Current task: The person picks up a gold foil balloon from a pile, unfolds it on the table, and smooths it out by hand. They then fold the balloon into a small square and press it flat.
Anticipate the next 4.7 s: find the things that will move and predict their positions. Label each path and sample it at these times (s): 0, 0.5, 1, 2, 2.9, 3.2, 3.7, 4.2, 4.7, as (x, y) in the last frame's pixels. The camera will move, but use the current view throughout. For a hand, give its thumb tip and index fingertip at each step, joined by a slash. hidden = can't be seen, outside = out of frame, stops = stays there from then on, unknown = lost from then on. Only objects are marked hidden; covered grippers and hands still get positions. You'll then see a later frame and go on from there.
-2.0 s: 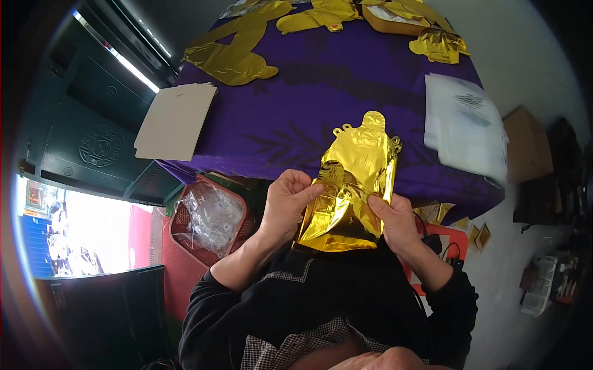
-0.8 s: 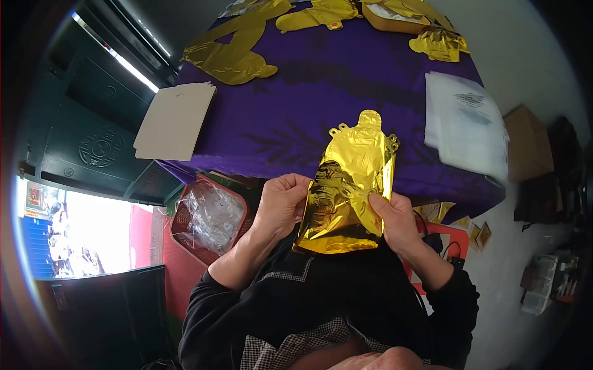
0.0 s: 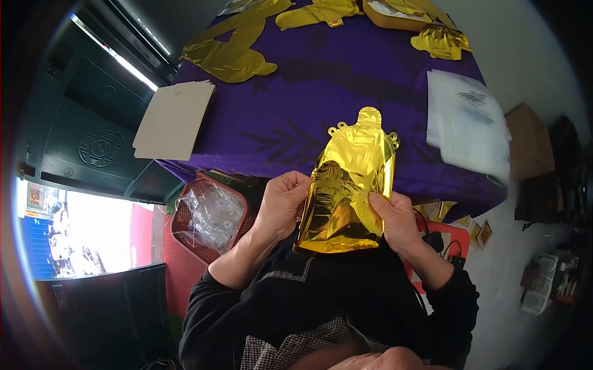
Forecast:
gold foil balloon: (349, 185) (350, 184) (352, 184) (345, 218) (346, 215) (346, 181) (346, 98) (342, 96) (341, 93)
left hand: (310, 181)/(312, 187) (314, 186)/(319, 186) (319, 185)/(329, 177) (298, 170)/(321, 178) (314, 189)/(319, 169) (303, 160)/(306, 141) (306, 80)/(307, 65) (301, 85)/(304, 67) (324, 120)/(336, 78)
right hand: (372, 195)/(361, 194) (376, 193)/(363, 190) (375, 197)/(366, 195) (383, 205)/(377, 209) (382, 184)/(367, 182) (423, 174)/(381, 172) (384, 111)/(382, 112) (374, 102)/(373, 106) (372, 103)/(374, 107)

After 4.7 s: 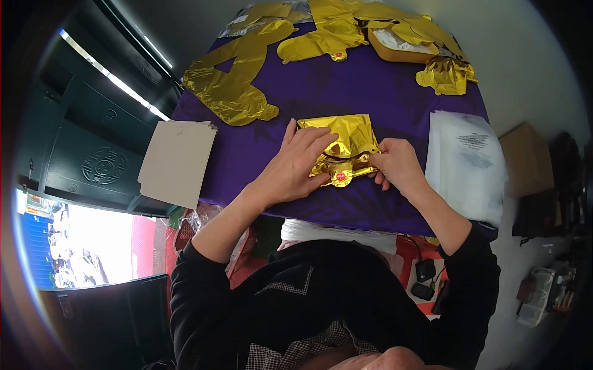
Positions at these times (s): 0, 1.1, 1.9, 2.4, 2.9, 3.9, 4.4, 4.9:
left hand: (323, 176)/(337, 137) (292, 159)/(324, 138) (318, 176)/(326, 136) (319, 179)/(328, 129) (319, 178)/(322, 140) (322, 176)/(323, 155) stops
right hand: (371, 156)/(373, 161) (371, 156)/(373, 160) (382, 163)/(384, 140) (351, 151)/(347, 142) (355, 167)/(344, 154) (386, 153)/(366, 128) (376, 145)/(363, 119) (370, 184)/(357, 158)

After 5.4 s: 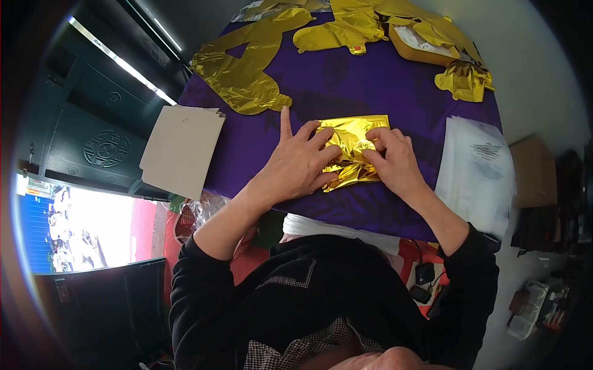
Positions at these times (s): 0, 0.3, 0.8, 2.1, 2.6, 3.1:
gold foil balloon: (352, 151) (351, 151) (356, 149) (368, 233) (369, 209) (368, 196)
right hand: (368, 154)/(370, 143) (370, 159)/(369, 151) (376, 187)/(365, 160) (392, 268)/(386, 198) (411, 187)/(391, 184) (406, 170)/(389, 167)

